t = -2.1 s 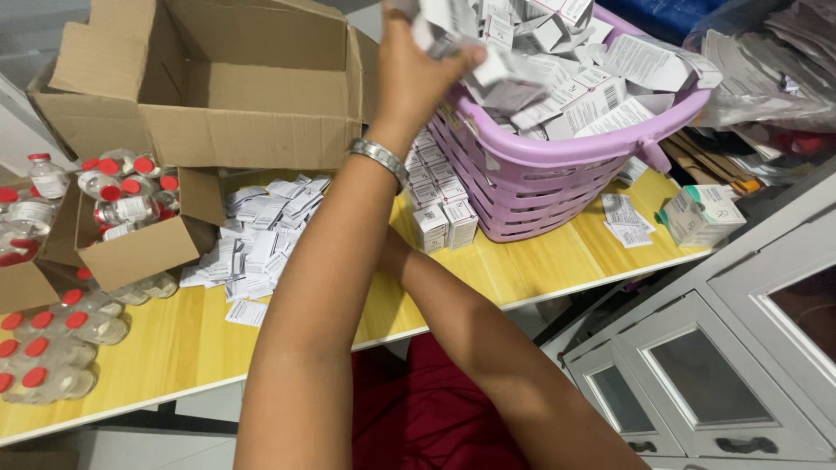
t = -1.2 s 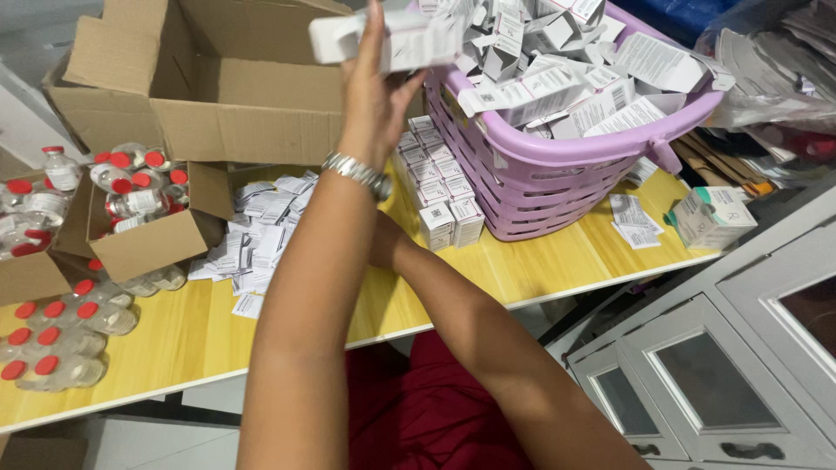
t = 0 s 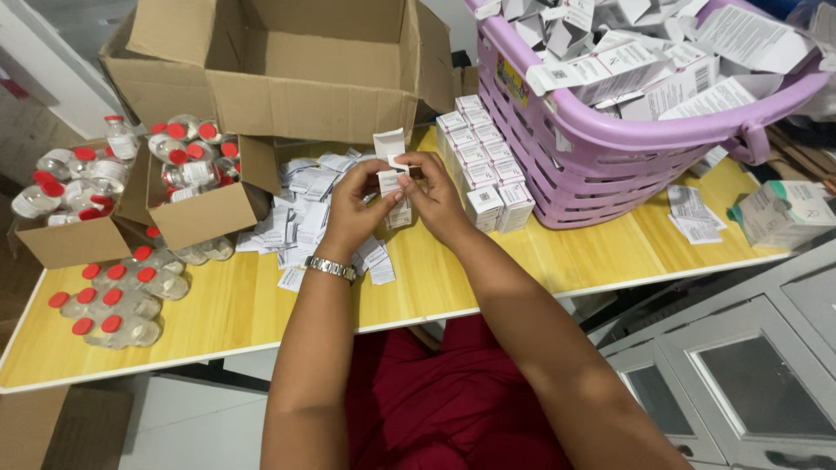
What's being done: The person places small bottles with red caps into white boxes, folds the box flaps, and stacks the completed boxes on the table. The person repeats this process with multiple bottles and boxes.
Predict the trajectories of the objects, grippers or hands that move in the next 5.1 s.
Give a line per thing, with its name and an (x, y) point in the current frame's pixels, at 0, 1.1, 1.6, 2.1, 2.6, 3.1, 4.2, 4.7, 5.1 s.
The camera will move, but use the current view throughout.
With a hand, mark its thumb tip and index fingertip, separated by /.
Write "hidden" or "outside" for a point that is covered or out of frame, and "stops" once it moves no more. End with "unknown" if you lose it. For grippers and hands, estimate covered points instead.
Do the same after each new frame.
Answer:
small white printed box: (395, 189) (401, 201) (400, 201) (397, 200) (379, 180) (389, 170) (401, 179) (397, 191) (399, 195)
left hand: (400, 196)/(390, 170) (407, 206)/(393, 177) (406, 206)/(375, 165) (405, 203)/(385, 162) (366, 172)/(355, 154) (367, 170)/(372, 157) (398, 194)/(397, 160) (374, 188)/(385, 167) (377, 198)/(388, 173)
right hand: (402, 180)/(399, 162) (409, 176)/(402, 170) (406, 183)/(396, 172) (403, 186)/(397, 175) (388, 200)/(402, 153) (416, 175)/(410, 154) (422, 183)/(405, 159) (416, 186)/(403, 169) (389, 202)/(407, 175)

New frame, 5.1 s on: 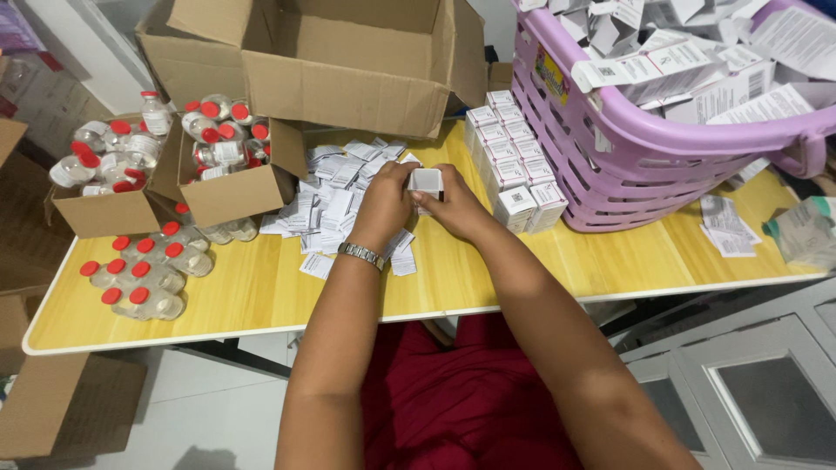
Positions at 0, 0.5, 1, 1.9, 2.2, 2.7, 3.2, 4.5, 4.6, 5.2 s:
small white printed box: (426, 187) (420, 179) (412, 193) (420, 205) (417, 203) (415, 200) (415, 194) (413, 190) (413, 190) (409, 178)
small clear bottle with red cap: (157, 303) (157, 303) (157, 303) (408, 176) (410, 178) (413, 182) (414, 192) (416, 192) (416, 192) (410, 189)
left hand: (404, 189)/(416, 164) (305, 189)/(294, 166) (178, 314)/(137, 329) (411, 192)/(397, 153) (416, 195)/(406, 159) (411, 196)/(402, 156) (382, 224)/(376, 202) (427, 216)/(382, 137) (426, 213)/(386, 137) (419, 201)/(392, 151)
right hand: (415, 194)/(433, 167) (409, 202)/(433, 148) (408, 197)/(434, 146) (416, 212)/(425, 149) (415, 215)/(420, 145) (415, 205)/(410, 161) (414, 207)/(411, 168) (434, 190)/(406, 178) (432, 186)/(410, 167) (428, 186)/(417, 175)

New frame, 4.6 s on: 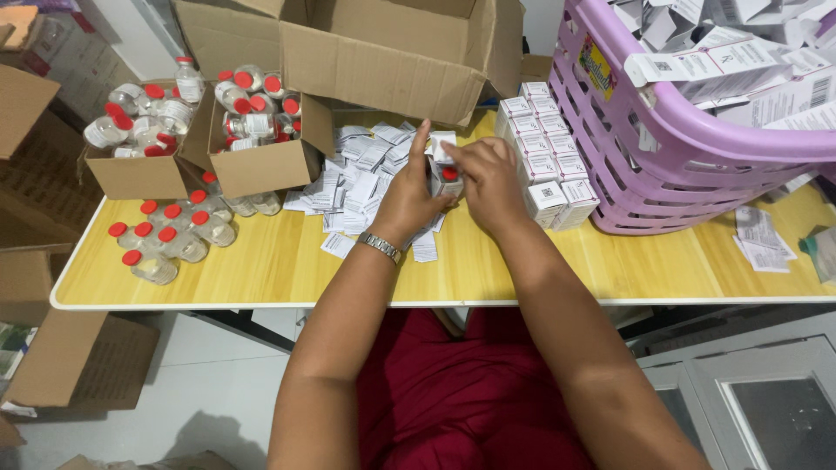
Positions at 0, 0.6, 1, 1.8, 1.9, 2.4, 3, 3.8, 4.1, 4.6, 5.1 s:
small white printed box: (444, 174) (442, 162) (445, 163) (430, 153) (428, 153) (428, 151) (432, 146) (446, 178) (446, 184) (445, 185) (477, 171)
small clear bottle with red cap: (448, 176) (443, 172) (442, 171) (432, 163) (431, 163) (430, 160) hidden hidden hidden hidden hidden
folded white paper leaflet: (435, 166) (444, 163) (487, 156) (452, 162) (449, 161) (449, 156) (439, 147) hidden hidden hidden hidden
left hand: (454, 199)/(423, 117) (448, 187)/(428, 131) (434, 182)/(429, 144) (426, 178)/(414, 137) (422, 177)/(418, 140) (428, 174)/(410, 143) (441, 173)/(422, 146) (454, 205)/(438, 175) (455, 199)/(428, 165) (448, 198)/(435, 172) (467, 193)/(466, 175)
right hand: (464, 172)/(444, 150) (462, 171)/(452, 159) (493, 152)/(500, 139) (452, 165)/(457, 157) (455, 167)/(457, 161) (453, 166)/(460, 156) (448, 169)/(447, 152) (452, 172)/(453, 162) (452, 180)/(456, 159) (449, 189)/(447, 183) (429, 199)/(432, 187)

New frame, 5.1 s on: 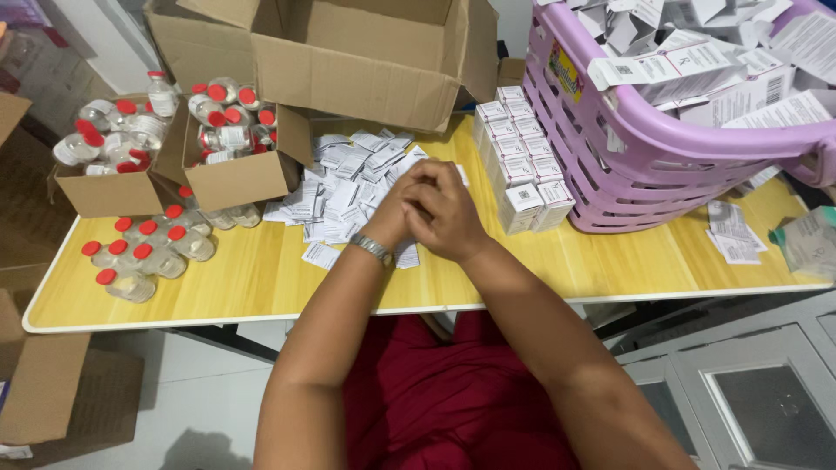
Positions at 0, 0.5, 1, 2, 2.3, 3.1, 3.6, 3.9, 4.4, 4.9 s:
small white printed box: (457, 176) (476, 182) (494, 189) stops
small white printed box: (664, 69) (664, 69) (664, 69) (664, 69) (664, 69) (664, 69) (662, 72) (662, 73) (422, 195) (406, 139)
small clear bottle with red cap: (191, 242) (191, 242) (191, 242) (191, 242) (199, 243) (420, 235) (433, 224) stops
left hand: (447, 199)/(444, 181) (469, 201)/(471, 172) (356, 271)/(329, 252) (203, 244)/(158, 233) (210, 245)/(180, 231) (424, 238)/(421, 221) (462, 202)/(442, 175) (466, 154)/(455, 147) (408, 135)/(427, 125) (393, 131)/(400, 103)
right hand: (407, 207)/(409, 195) (449, 182)/(448, 177) (411, 251)/(417, 221) (400, 229)/(399, 215) (403, 227)/(403, 215) (433, 189)/(431, 178) (645, 94)/(632, 70) (715, 113)/(692, 46) (462, 188)/(434, 149) (418, 168)/(422, 138)

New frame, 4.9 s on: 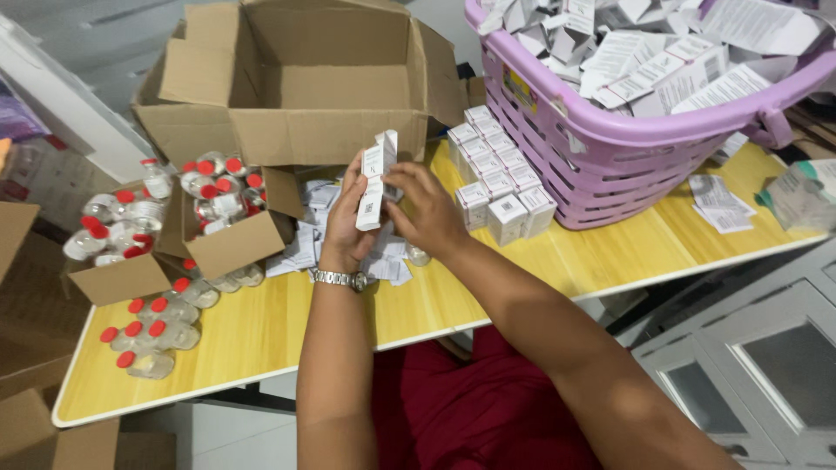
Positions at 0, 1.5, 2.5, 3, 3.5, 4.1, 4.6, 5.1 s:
small white printed box: (376, 180) (396, 184) (366, 179) (376, 190) (383, 187) (385, 178) (387, 189) (403, 211)
small clear bottle with red cap: (418, 253) (418, 253) (418, 253) (418, 253) (418, 253) (418, 253) (414, 246) (402, 184)
left hand: (362, 175)/(366, 148) (381, 189)/(379, 174) (378, 189)/(342, 163) (390, 213)/(378, 175) (390, 208)/(371, 191) (390, 200)/(367, 172) (387, 210)/(366, 189) (403, 222)/(383, 196)
right hand: (389, 207)/(388, 179) (403, 195)/(405, 180) (398, 201)/(393, 183) (395, 199)/(394, 166) (389, 208)/(389, 163) (399, 189)/(402, 171) (402, 250)/(394, 239) (406, 191)/(399, 175)

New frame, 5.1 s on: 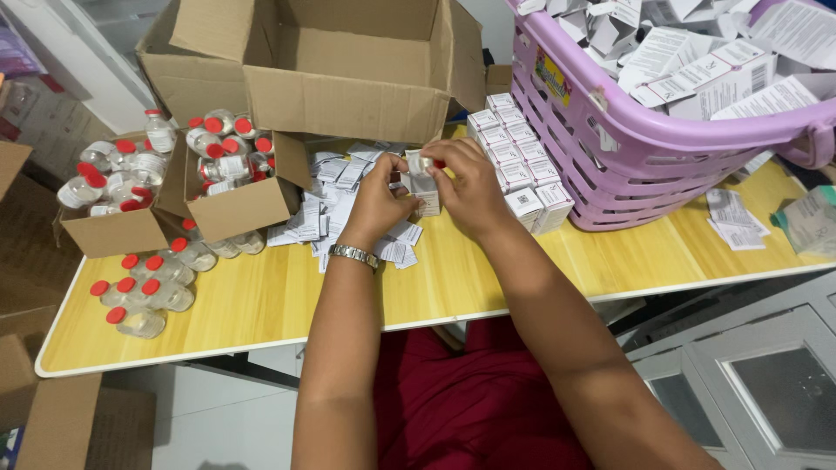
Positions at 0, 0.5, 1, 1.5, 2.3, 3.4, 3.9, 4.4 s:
small clear bottle with red cap: (423, 163) (421, 179) (422, 191) stops
left hand: (420, 202)/(403, 174) (429, 207)/(418, 172) (418, 209)/(412, 167) (398, 197)/(376, 161) (353, 223)/(332, 195) (412, 182)/(398, 153) (352, 163)/(368, 157) (355, 161)/(372, 157)
right hand: (432, 170)/(427, 153) (425, 178)/(417, 164) (435, 188)/(413, 168) (430, 193)/(410, 167) (438, 188)/(410, 165) (439, 171)/(439, 158) (437, 179)/(424, 153) (419, 180)/(420, 158)

